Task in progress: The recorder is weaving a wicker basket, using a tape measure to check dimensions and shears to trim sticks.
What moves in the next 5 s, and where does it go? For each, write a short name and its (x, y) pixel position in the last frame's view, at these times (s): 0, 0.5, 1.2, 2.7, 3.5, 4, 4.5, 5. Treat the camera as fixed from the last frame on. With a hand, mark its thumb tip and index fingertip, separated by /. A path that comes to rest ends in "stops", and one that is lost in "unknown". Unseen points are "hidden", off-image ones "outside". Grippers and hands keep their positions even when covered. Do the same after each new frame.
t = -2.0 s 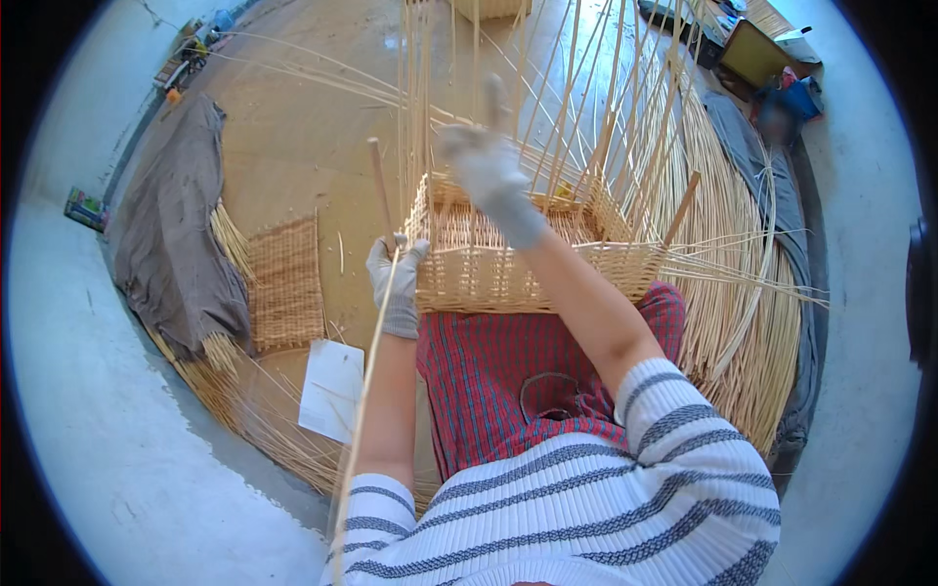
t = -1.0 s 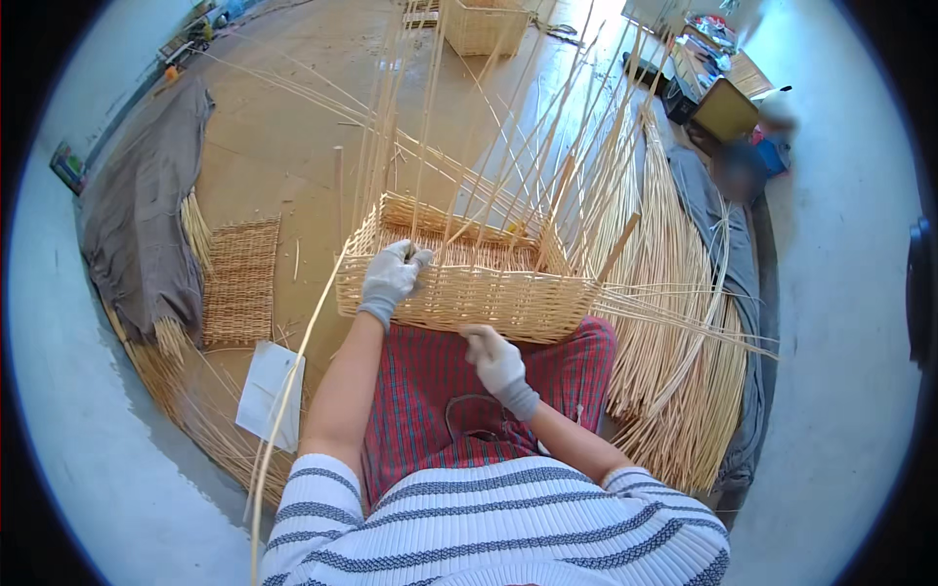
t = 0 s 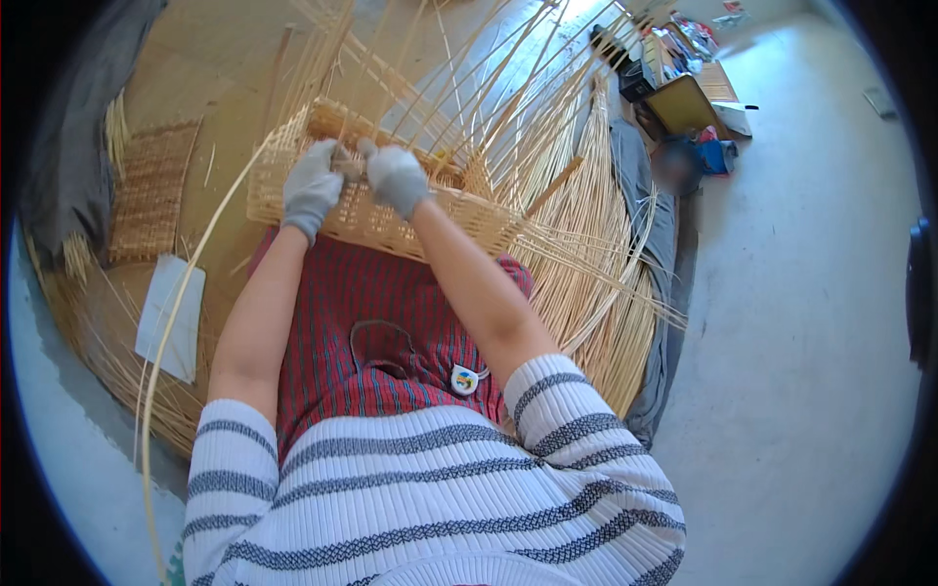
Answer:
long wicker weaving strands: (171, 315) (171, 315) (171, 315) (168, 249) (441, 158) (479, 200) (475, 204) hidden
left hand: (341, 175)/(340, 157) (410, 169)/(392, 177) (390, 190)/(378, 178) (283, 165)/(272, 142) (322, 191)/(330, 152) (360, 125)/(345, 126) (400, 160)/(401, 160) (385, 160)/(373, 168)
right hand: (363, 170)/(370, 159) (463, 137)/(489, 115) (402, 159)/(417, 168) (226, 230)/(181, 217) (445, 122)/(474, 100) (461, 193)/(462, 190) (456, 201)/(453, 200) (442, 110)/(455, 78)

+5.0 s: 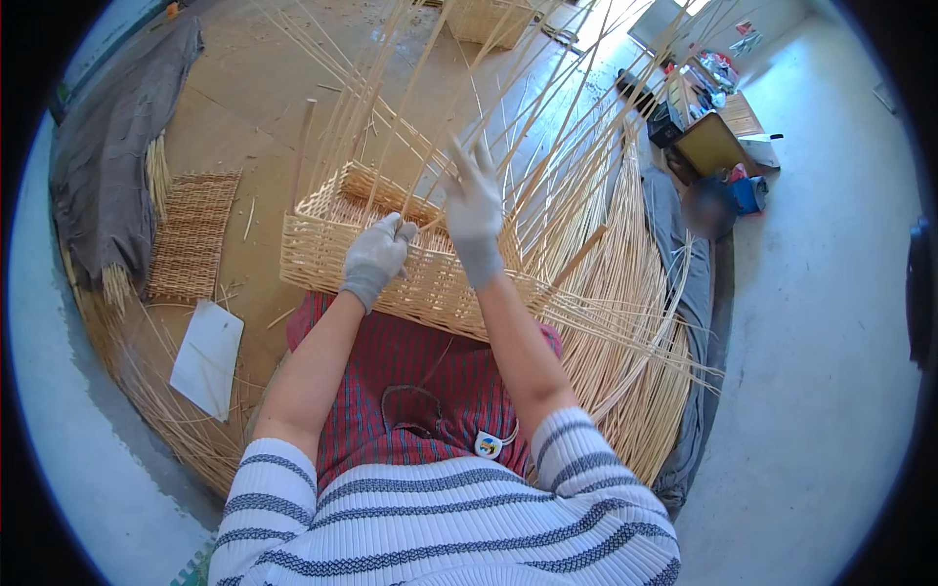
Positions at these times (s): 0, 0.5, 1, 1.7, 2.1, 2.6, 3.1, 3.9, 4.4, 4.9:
small blue and white tape measure: (488, 445) (488, 445) (488, 445) (488, 445) (488, 445) (488, 445) (493, 377) (622, 248) (616, 244) (492, 423)
left hand: (413, 231)/(402, 239) (403, 221)/(395, 232) (417, 232)/(399, 215) (433, 273)/(457, 234) (450, 270)/(488, 244) (483, 290)/(517, 267) (476, 383)/(478, 380) (277, 105)/(281, 95) (266, 106)/(275, 96) (270, 158)/(282, 171)
right hand: (464, 183)/(474, 150) (451, 163)/(462, 110) (506, 294)/(507, 278) (518, 249)/(525, 237) (571, 285)/(583, 274) (505, 373)/(515, 351) (466, 387)/(488, 342) (601, 239)/(609, 242) (597, 231)/(607, 237) (476, 440)/(480, 420)

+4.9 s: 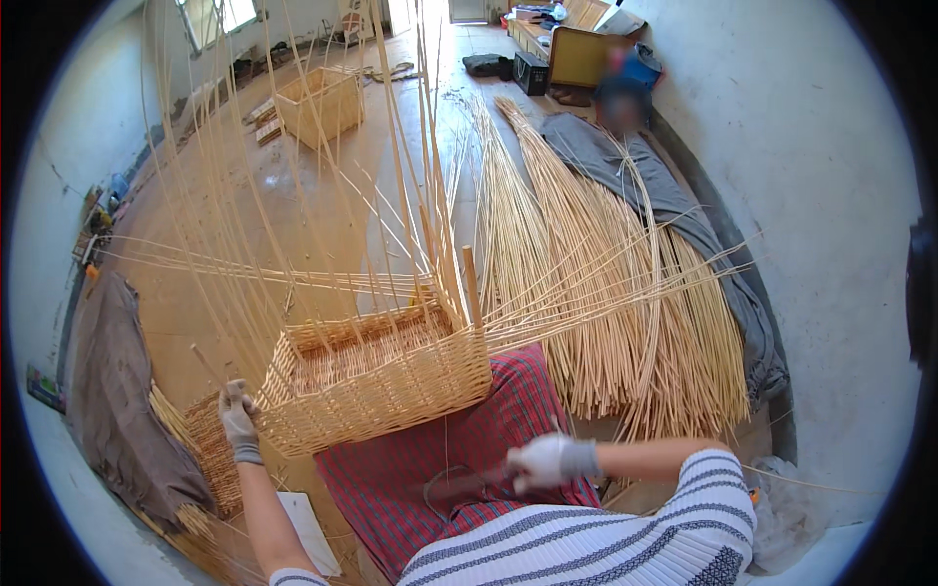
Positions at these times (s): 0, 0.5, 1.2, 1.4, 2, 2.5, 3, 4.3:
rectangular wicker basket in progress: (374, 375) (376, 394) (442, 398) (449, 401) (443, 408) (405, 411) (371, 362) (382, 376)
small blue and white tape measure: (525, 467) (550, 492) (550, 492) (550, 492) (550, 492) (550, 492) (550, 492) (502, 504)
left hand: (222, 375)/(239, 377) (205, 401)/(227, 418) outside outside outside (226, 470)/(248, 480) (424, 349)/(398, 306) (413, 441)/(398, 401)
right hand: (519, 490)/(517, 469) (472, 219)/(468, 231) (612, 201)/(611, 214) (612, 198)/(611, 211) (605, 190)/(606, 205) (552, 236)/(555, 251) (424, 311)/(418, 275) (510, 520)/(494, 507)

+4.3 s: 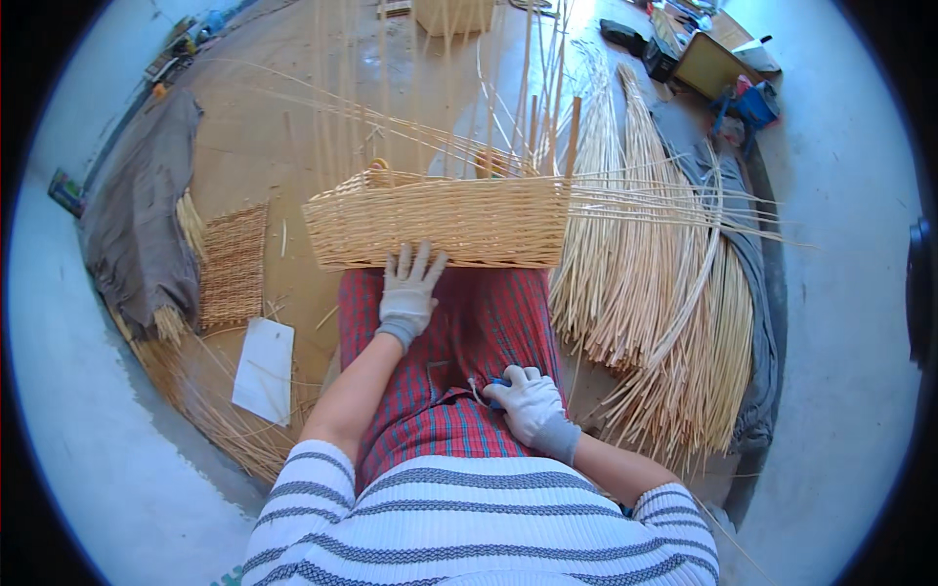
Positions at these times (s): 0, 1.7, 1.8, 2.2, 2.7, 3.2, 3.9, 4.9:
rectangular wicker basket in progress: (440, 220) (437, 218) (437, 218) (437, 218) (437, 218) (437, 218) (438, 210) (426, 198)
small blue and white tape measure: (498, 391) (514, 411) (513, 412) (508, 415) (507, 359) (567, 205) (540, 396) (540, 396)
left hand: (434, 301)/(442, 252) (472, 383)/(465, 368) (473, 382)/(465, 369) (474, 376)/(470, 365) (503, 370)/(502, 360) (331, 200)/(336, 207) (390, 220)/(384, 172) (358, 199)/(362, 192)
right hand: (495, 416)/(486, 395) (505, 418)/(510, 405) (505, 419)/(509, 407) (508, 427)/(504, 411) (483, 371)/(493, 327) (544, 218)/(558, 221) (394, 207)/(411, 158) (384, 205)/(414, 198)

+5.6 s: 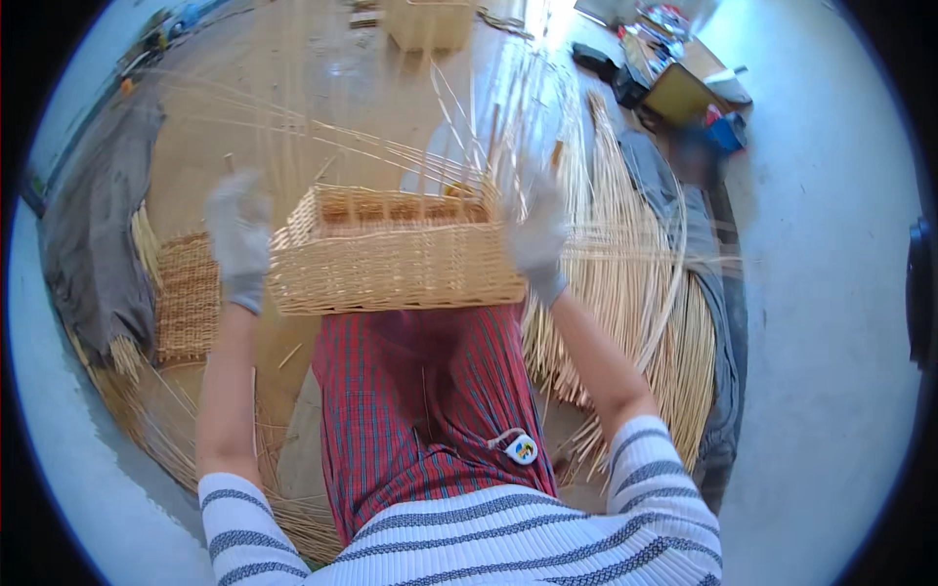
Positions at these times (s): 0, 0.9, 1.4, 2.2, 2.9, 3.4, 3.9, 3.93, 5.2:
rectangular wicker basket in progress: (399, 251) (398, 257) (398, 248) (398, 248) (398, 248) (372, 251) (371, 199) (372, 200) (390, 263)
small blue and white tape measure: (522, 450) (522, 450) (504, 445) (583, 148) (575, 151) (535, 413) (546, 383) (549, 377) (489, 207)
left hand: (266, 198)/(256, 176) (238, 137)/(225, 153) (431, 361)/(434, 354) (221, 157)/(224, 158) (216, 168)/(219, 156) (493, 234)/(489, 197) (333, 104)/(345, 109) (304, 101)/(327, 108) (269, 184)/(274, 185)
right hand: (492, 200)/(516, 159) (529, 126)/(538, 129) (495, 460)/(491, 448) (570, 145)/(576, 147) (562, 142)/(563, 141) (529, 405)/(524, 409) (573, 361)/(554, 367) (573, 352)/(555, 358) (472, 183)/(474, 189)

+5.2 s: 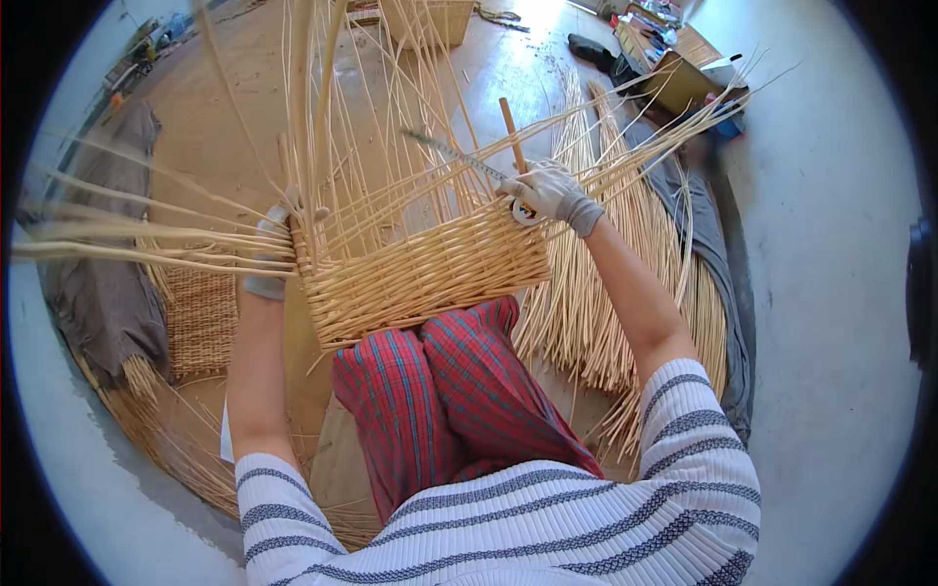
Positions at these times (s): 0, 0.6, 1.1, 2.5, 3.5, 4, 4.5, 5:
rectangular wicker basket in progress: (421, 267) (422, 284) (420, 266) (410, 268) (428, 311) (420, 306) (444, 316) (444, 316)
small blue and white tape measure: (525, 211) (539, 244) (528, 230) (576, 322) (464, 383) (445, 290) (503, 226) (441, 189)
left hand: (299, 195)/(305, 196) (265, 211)/(283, 221) (271, 197)/(284, 208) (330, 356)/(324, 328) (405, 360)/(398, 338) (401, 290)/(389, 304) (344, 424)/(340, 401) (265, 234)/(258, 215)
right hand: (510, 189)/(508, 193) (532, 214)/(529, 210) (529, 197)/(524, 196) (572, 296)/(563, 309) (450, 354)/(439, 367) (436, 271)/(439, 280) (483, 227)/(480, 230) (429, 191)/(433, 193)

